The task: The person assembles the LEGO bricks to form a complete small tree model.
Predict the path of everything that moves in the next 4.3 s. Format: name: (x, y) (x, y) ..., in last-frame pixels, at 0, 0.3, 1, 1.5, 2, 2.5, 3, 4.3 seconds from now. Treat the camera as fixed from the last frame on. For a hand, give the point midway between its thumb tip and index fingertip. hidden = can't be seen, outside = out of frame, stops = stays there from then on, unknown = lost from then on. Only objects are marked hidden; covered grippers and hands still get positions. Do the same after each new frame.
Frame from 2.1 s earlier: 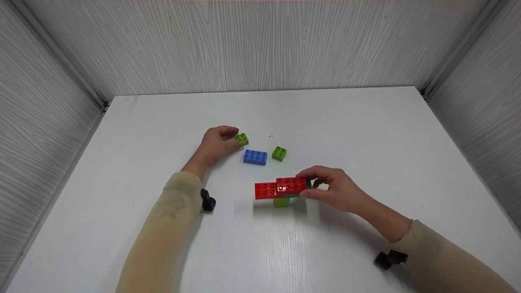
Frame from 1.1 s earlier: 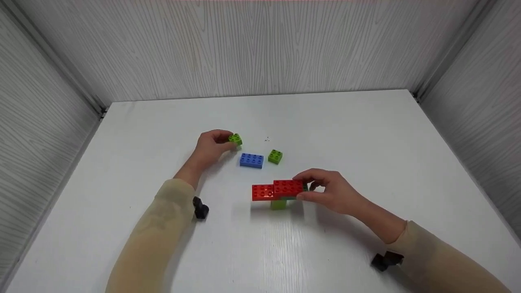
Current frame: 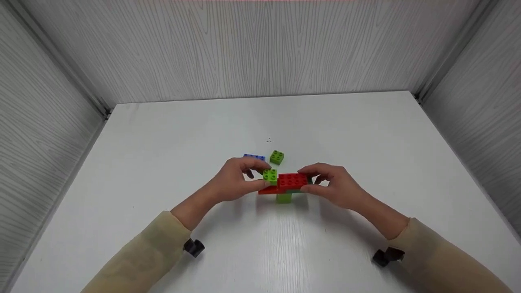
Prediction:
left hand: (267, 173) (268, 177) (270, 178) (272, 177) (272, 178) (272, 178) (271, 178) (246, 148)

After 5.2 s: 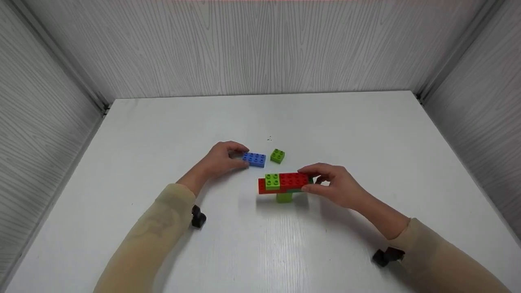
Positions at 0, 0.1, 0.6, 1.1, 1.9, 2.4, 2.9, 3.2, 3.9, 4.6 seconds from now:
blue LEGO brick: hidden (254, 160) (253, 154) (264, 150) (286, 168) (287, 173) stops

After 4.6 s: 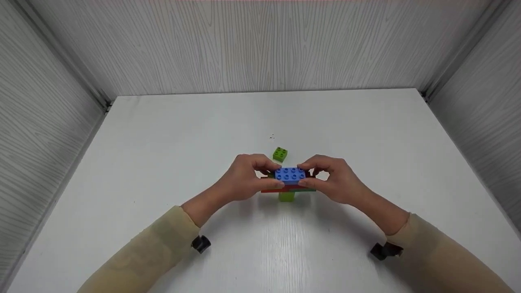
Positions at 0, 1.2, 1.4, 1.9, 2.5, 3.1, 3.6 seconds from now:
left hand: (279, 174) (278, 171) (278, 170) (278, 171) (279, 172) (271, 156) (270, 137)

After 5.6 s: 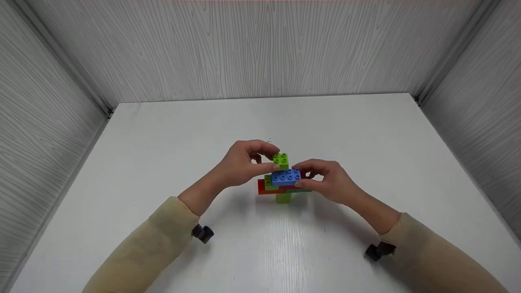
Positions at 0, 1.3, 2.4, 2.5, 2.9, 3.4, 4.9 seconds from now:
red and green LEGO tree model: hidden (284, 190) (284, 190) (284, 190) (284, 190) (285, 188) (282, 166)
small lime green LEGO brick: hidden (270, 185) (270, 185) (270, 185) (270, 185) (269, 180) (269, 157)
blue LEGO brick: hidden (287, 181) (287, 181) (287, 181) (287, 181) (287, 179) (281, 151)
small lime green LEGO brick: hidden (286, 170) (286, 171) (286, 171) (286, 171) (287, 170) (281, 145)

